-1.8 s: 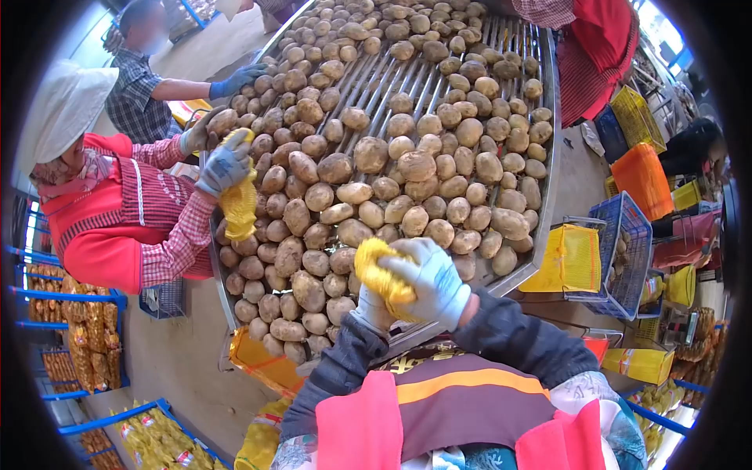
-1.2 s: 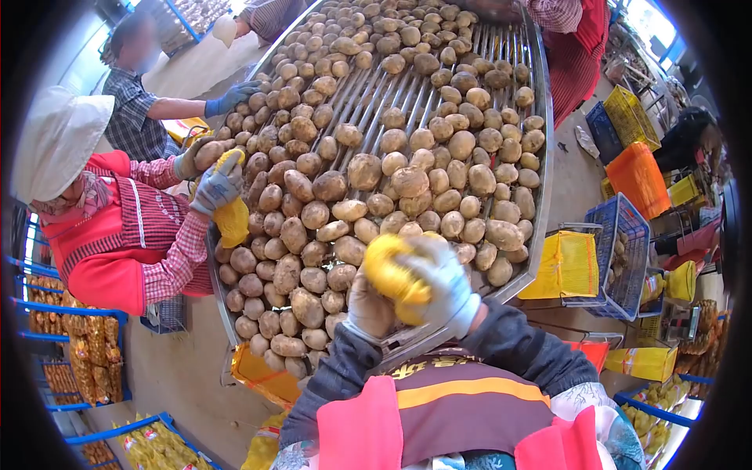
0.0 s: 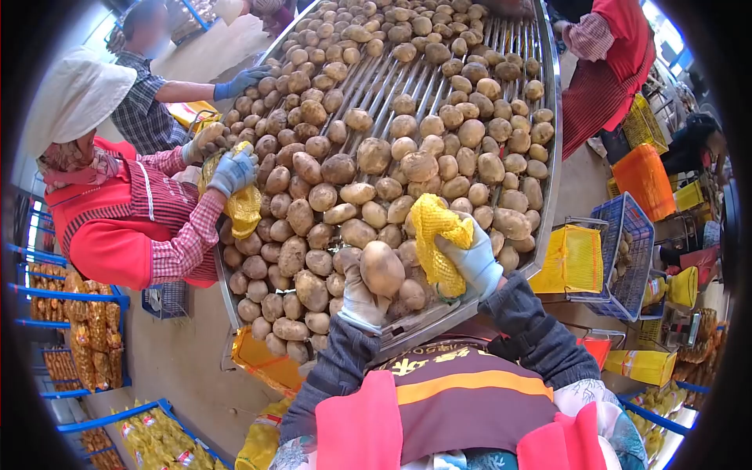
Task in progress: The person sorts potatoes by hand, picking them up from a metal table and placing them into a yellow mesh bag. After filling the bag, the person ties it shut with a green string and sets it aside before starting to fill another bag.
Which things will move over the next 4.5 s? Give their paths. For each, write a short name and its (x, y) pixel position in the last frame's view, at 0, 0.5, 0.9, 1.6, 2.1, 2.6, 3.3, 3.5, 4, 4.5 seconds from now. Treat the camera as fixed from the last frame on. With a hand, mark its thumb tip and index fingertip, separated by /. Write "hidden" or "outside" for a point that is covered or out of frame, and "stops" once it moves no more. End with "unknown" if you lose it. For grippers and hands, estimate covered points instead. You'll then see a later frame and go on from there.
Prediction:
yellow mesh bag with green string: (438, 239) (423, 255) (423, 269) (449, 254) (388, 293) (388, 280) (346, 296) (363, 287) (405, 267) (442, 250)
large oval potato: (382, 268) (377, 271) (380, 271) (581, 264) hidden hidden hidden hidden hidden hidden
large oblong potato: (311, 290) (311, 290) (311, 290) (311, 290) (311, 290) (314, 290) (349, 295) (361, 297) (398, 301) (407, 281)
left hand: (342, 257)/(384, 247) (351, 257)/(397, 258) (349, 258)/(396, 251) (486, 279)/(476, 247) (357, 298)/(337, 286) (332, 299)/(303, 278) (326, 283)/(361, 265) (362, 281)/(381, 265) (387, 261)/(400, 247) (371, 241)/(415, 248)
right hand: (433, 238)/(442, 215) (425, 267)/(430, 233) (424, 300)/(405, 269) (576, 253)/(564, 251) (413, 324)/(379, 285) (402, 282)/(381, 272) (375, 320)/(351, 300) (378, 330)/(354, 309) (407, 262)/(401, 248) (434, 238)/(435, 222)

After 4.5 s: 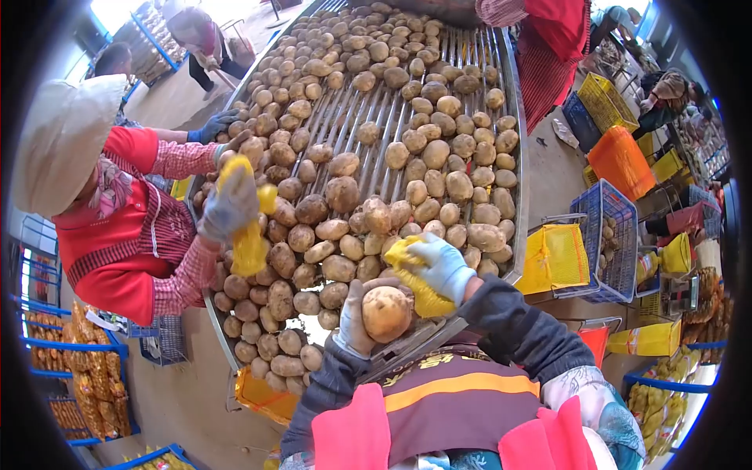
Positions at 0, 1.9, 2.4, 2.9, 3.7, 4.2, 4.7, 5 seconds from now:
yellow mesh bag with green string: (417, 276) (397, 284) (411, 287) (372, 305) (395, 308) (418, 278) (384, 297) (386, 283)
large oblong potato: (387, 311) (369, 293) (383, 303) (383, 312) (384, 325) (384, 314) (348, 289) (346, 282)
left hand: (347, 279)/(390, 279) (341, 279)/(381, 271) (356, 282)/(397, 281) (348, 289)/(382, 275) (374, 292)/(396, 298) (357, 288)/(388, 285) (321, 277)/(348, 263) (312, 277)/(338, 263)
right hand: (408, 266)/(407, 250) (398, 280)/(398, 258) (391, 259)/(384, 244) (380, 307)/(370, 289) (393, 295)/(386, 275) (409, 270)/(403, 253) (392, 303)/(378, 290) (383, 287)/(378, 268)

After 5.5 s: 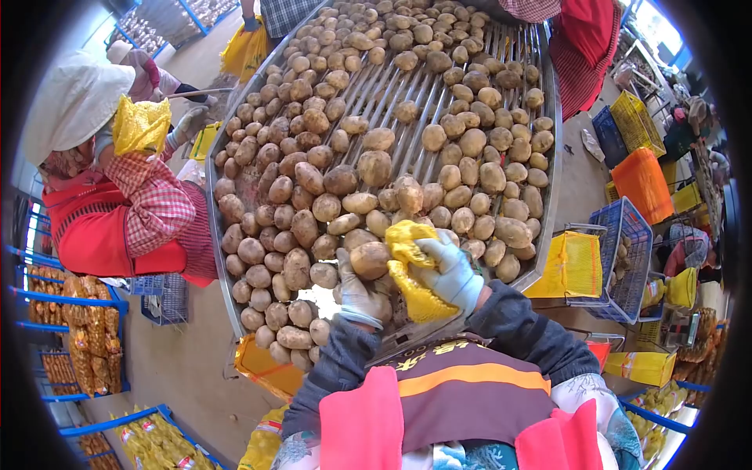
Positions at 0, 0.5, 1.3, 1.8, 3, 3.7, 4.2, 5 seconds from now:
yellow mesh bag with green string: (414, 268) (440, 251) (410, 251) (410, 251) (410, 251) (428, 266) (409, 274) (420, 310)
large oblong potato: (370, 260) (386, 276) (392, 279) (405, 288) (437, 293) (552, 278) hidden hidden
left hand: (337, 250)/(371, 244) (353, 267)/(397, 254) (414, 304)/(377, 253) (425, 309)/(391, 259) (448, 312)/(433, 271) (482, 266)/(486, 251) (417, 265)/(397, 225) (421, 305)/(427, 297)
right hand: (416, 270)/(412, 246) (430, 250)/(426, 227) (441, 257)/(445, 246) (411, 283)/(414, 254) (451, 271)/(442, 263) (584, 273)/(559, 260) (569, 260)/(562, 253) (500, 153)/(509, 129)

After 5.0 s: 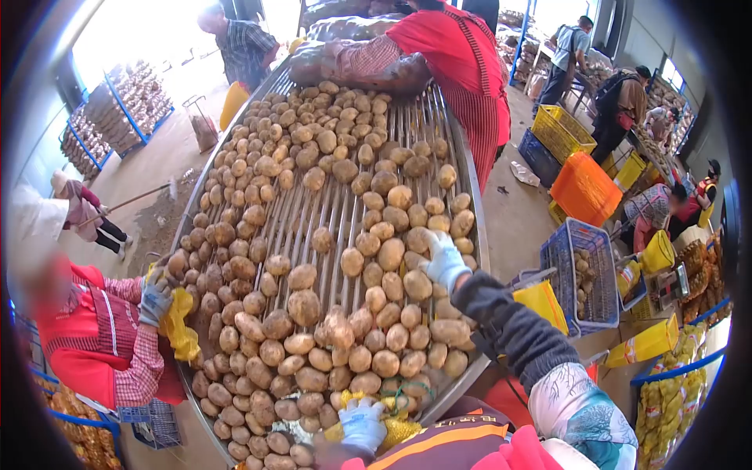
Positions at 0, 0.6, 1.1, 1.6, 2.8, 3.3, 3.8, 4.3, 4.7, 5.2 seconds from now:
yellow mesh bag with green string: (382, 421) (386, 423) (379, 422) (382, 399) (370, 397) (384, 395) (389, 397) (380, 405) (394, 399) (397, 404)
tan oval potato: (418, 240) (386, 214) (384, 291) hidden (374, 343) (370, 381) (389, 368) (411, 355) (383, 373) (389, 379)
left hand: (379, 419)/(383, 411) (384, 417)/(380, 405) (378, 415)/(382, 405) (361, 386)/(348, 367) (316, 392)/(326, 361) (347, 373)/(354, 354) (346, 376)/(354, 354) (334, 398)/(343, 383) (364, 376)/(373, 362) (373, 376)/(369, 363)
right hand: (416, 261)/(420, 233) (377, 224)/(384, 204) (404, 254)/(371, 269) (360, 358)/(359, 346) (397, 319)/(366, 332) (360, 354)/(356, 353) (395, 332)/(376, 342) (431, 312)/(404, 333) (369, 367)/(368, 359) (388, 359)/(376, 357)

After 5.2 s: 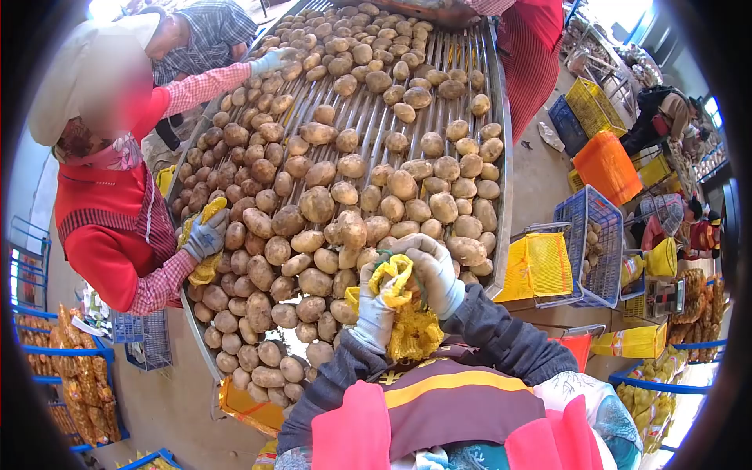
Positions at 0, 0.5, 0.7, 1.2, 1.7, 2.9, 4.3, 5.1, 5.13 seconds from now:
yellow mesh bag with green string: (405, 315) (386, 315) (384, 319) (402, 318) (391, 319) (386, 316) (409, 312) stops
tan oval potato: (408, 276) (419, 267) (419, 252) (401, 268) (399, 273) (390, 282) (476, 233) hidden hidden
left hand: (389, 273)/(386, 259) (344, 286)/(355, 276) (337, 293)/(341, 280) (396, 284)/(380, 259) (355, 284)/(358, 261) (339, 263)/(362, 253) (379, 272)/(376, 257) (384, 294)/(392, 267) (383, 297)/(391, 270)
right hand: (410, 252)/(397, 250) (437, 229)/(412, 240) (438, 224)/(407, 238) (407, 242)/(386, 257) (407, 242)/(386, 252) (375, 295)/(376, 269) (484, 236)/(474, 220) (497, 181)/(513, 157) (495, 175)/(511, 152)

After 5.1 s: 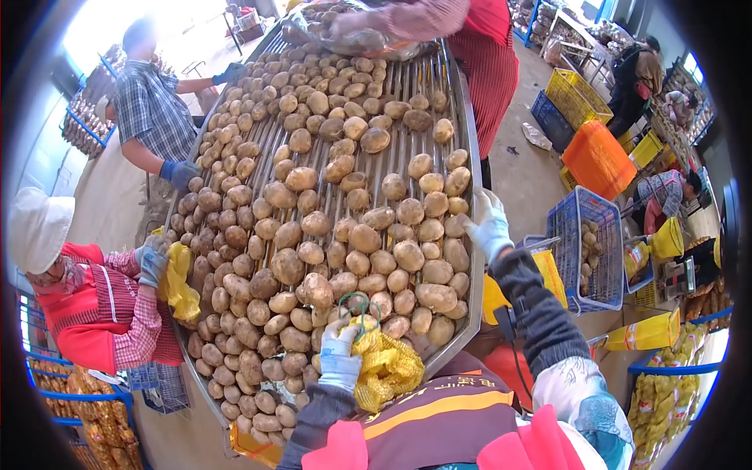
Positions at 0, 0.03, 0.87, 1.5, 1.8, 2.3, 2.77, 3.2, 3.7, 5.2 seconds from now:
yellow mesh bag with green string: (383, 365) (384, 366) (381, 356) (379, 365) (369, 372) (316, 393) (326, 400) (325, 409) (322, 403) (320, 404)
smooth light brown potato: hidden hidden (437, 147) (399, 195) (345, 235) (306, 357) (300, 388) (292, 386) (294, 387) (302, 384)
left hand: (353, 351)/(357, 326) (354, 353)/(357, 328) (363, 342)/(350, 331) (352, 352)/(348, 333) (339, 362)/(333, 345) (265, 370)/(278, 349) (280, 362)/(293, 347) (264, 369)/(295, 345) (258, 362)/(280, 348) (276, 367)/(303, 351)
right hand: (463, 218)/(479, 189) (461, 211)/(476, 182) (430, 153)/(434, 139) (384, 198)/(398, 186) (343, 248)/(354, 216) (316, 368)/(290, 337) (308, 390)/(277, 374) (303, 400)/(269, 365) (305, 405)/(277, 370) (315, 399)/(287, 368)

